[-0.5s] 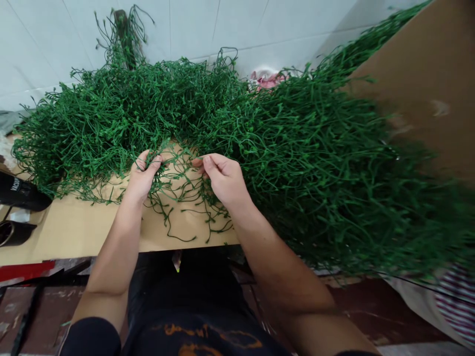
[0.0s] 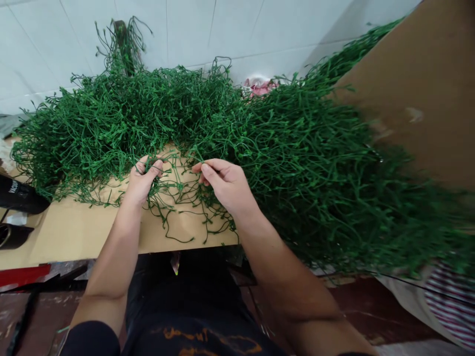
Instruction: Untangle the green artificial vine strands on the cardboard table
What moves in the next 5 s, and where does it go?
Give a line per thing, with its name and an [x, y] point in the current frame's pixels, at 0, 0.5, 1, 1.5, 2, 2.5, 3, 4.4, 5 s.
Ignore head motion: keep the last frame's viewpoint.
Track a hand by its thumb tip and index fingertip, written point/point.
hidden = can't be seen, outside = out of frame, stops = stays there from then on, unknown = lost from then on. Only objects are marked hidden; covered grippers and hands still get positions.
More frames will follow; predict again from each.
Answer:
small tangled clump of green vines: [156, 180] [159, 183] [159, 184] [158, 185] [150, 182] [156, 184] [144, 186] [146, 188] [161, 185]
green vine strand with buds: hidden hidden hidden hidden hidden [174, 162] [203, 155] [343, 51] hidden
left hand: [164, 161]/[160, 162] [169, 168]/[170, 166] [164, 162]/[162, 163] [161, 160]/[156, 161] [153, 156]/[150, 161] [157, 158]/[162, 164] [139, 149]/[144, 159] [157, 168]/[153, 179] [178, 182]/[176, 171]
right hand: [199, 165]/[194, 171] [201, 163]/[195, 164] [183, 168]/[186, 165] [172, 176]/[183, 185] [296, 110]/[252, 126] [180, 158]/[182, 164] [224, 133]/[224, 145] outside/[343, 50] [181, 119]/[185, 136]

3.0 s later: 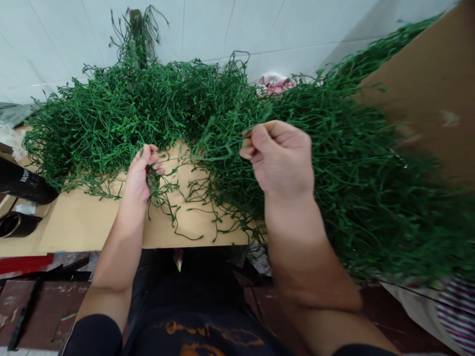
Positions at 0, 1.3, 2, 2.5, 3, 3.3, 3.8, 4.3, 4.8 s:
small tangled clump of green vines: [156, 180] [159, 183] [174, 180] [172, 176] [161, 182] [164, 182] [169, 181] stops
green vine strand with buds: [221, 150] [390, 41] hidden hidden hidden hidden hidden hidden hidden
thin green vine strand: hidden hidden [200, 149] [192, 125] [316, 50] hidden hidden hidden hidden
left hand: [154, 142]/[157, 153] [172, 162]/[166, 174] [193, 177]/[189, 166] [183, 159]/[180, 172] [175, 163]/[174, 171] [179, 160]/[176, 167] [186, 168]/[181, 167] [191, 169]/[186, 176] [187, 168]/[177, 179]
right hand: [248, 127]/[245, 140] outside/[389, 40] [203, 111]/[203, 129] [211, 89]/[205, 106] [284, 63]/[281, 61] [239, 105]/[258, 91] [182, 169]/[187, 176] [200, 149]/[205, 160] [193, 149]/[210, 160]

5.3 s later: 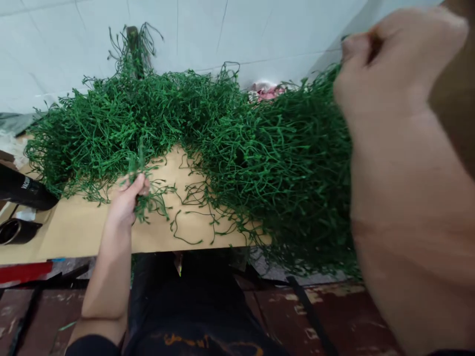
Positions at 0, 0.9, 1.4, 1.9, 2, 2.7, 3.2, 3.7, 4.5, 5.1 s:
small tangled clump of green vines: [142, 192] [153, 186] [165, 186] [166, 182] [166, 182] [149, 174] [162, 176] [164, 178] stops
left hand: [147, 180]/[142, 188] [160, 158]/[156, 164] [180, 168]/[178, 164] [171, 154]/[166, 157] [169, 152]/[164, 156] [144, 133]/[140, 141] [169, 141]/[165, 148] [177, 147]/[174, 149] [164, 147]/[162, 147] [178, 146]/[178, 147]
right hand: [329, 53]/[335, 57] [189, 163]/[196, 173] [186, 173]/[193, 182] [180, 173]/[188, 187] [177, 176]/[187, 190] [233, 145]/[235, 151] [171, 169]/[171, 173] [190, 163]/[190, 173] [178, 179]/[187, 194] [187, 167]/[191, 165]

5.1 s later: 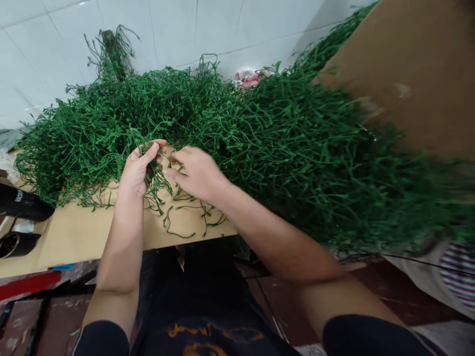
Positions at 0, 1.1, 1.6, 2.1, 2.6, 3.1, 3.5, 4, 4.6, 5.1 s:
small tangled clump of green vines: [152, 176] [150, 184] [156, 182] [151, 179] [161, 169] [164, 176] [164, 182] [158, 183] [145, 197] hidden
left hand: [160, 143]/[162, 145] [156, 154]/[156, 163] [161, 158]/[158, 170] [151, 151]/[149, 166] [159, 144]/[155, 159] [164, 150]/[161, 160] [167, 162]/[167, 168] [164, 163]/[165, 167] [159, 168]/[152, 176] [165, 205]/[152, 218]
right hand: [172, 163]/[177, 161] [197, 128]/[197, 126] [159, 162]/[161, 168] [158, 156]/[173, 166] [175, 159]/[185, 172] [178, 153]/[184, 164] [166, 158]/[176, 169] [167, 151]/[172, 169] [164, 145]/[185, 161] [206, 78]/[214, 103]

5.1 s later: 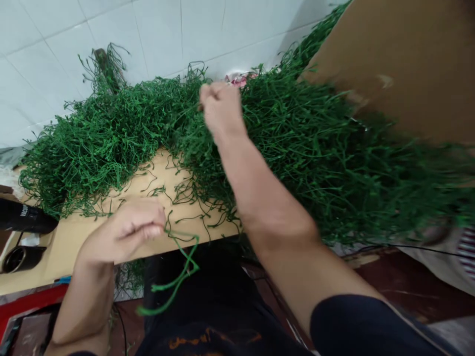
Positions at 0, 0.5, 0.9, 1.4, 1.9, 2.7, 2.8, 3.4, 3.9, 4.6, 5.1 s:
few green vine strands: hidden [178, 137] [177, 138] [183, 121] [178, 135] [152, 147] [152, 148] [154, 159] [151, 155] [198, 142] [160, 146]
left hand: [157, 210]/[147, 222] [161, 138]/[166, 138] [180, 141]/[174, 164] [170, 154]/[167, 146] [190, 147]/[187, 164] [145, 145]/[147, 162] [143, 145]/[149, 160] [155, 150]/[156, 167] [153, 147]/[152, 155] [133, 136]/[132, 147] [157, 147]/[157, 155]
right hand: [191, 87]/[201, 109] [181, 110]/[191, 130] [171, 118]/[184, 134] [179, 91]/[189, 111] [174, 113]/[181, 128] [146, 146]/[156, 151] [150, 149]/[157, 154] [156, 151]/[166, 158] [162, 160]/[171, 168] [188, 126]/[194, 142] [154, 157]/[169, 158]

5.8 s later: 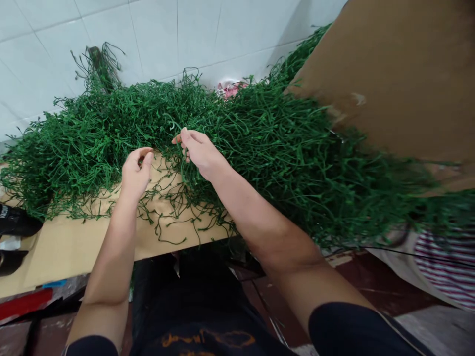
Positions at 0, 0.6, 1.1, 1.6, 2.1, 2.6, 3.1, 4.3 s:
few green vine strands: [180, 138] [171, 140] [169, 107] [159, 143] [163, 145] [154, 158] [158, 157] [159, 161]
left hand: [155, 156]/[155, 153] [171, 165]/[170, 179] [162, 164]/[166, 176] [160, 159]/[165, 173] [133, 153]/[139, 165] [149, 157]/[149, 175] [136, 146]/[137, 155] [164, 169]/[166, 176]
right hand: [178, 132]/[175, 145] [168, 137]/[168, 150] [171, 100]/[175, 122] [157, 153]/[165, 157] [168, 158]/[175, 160] [152, 165]/[159, 169] [165, 165]/[172, 171] [157, 163]/[164, 170]

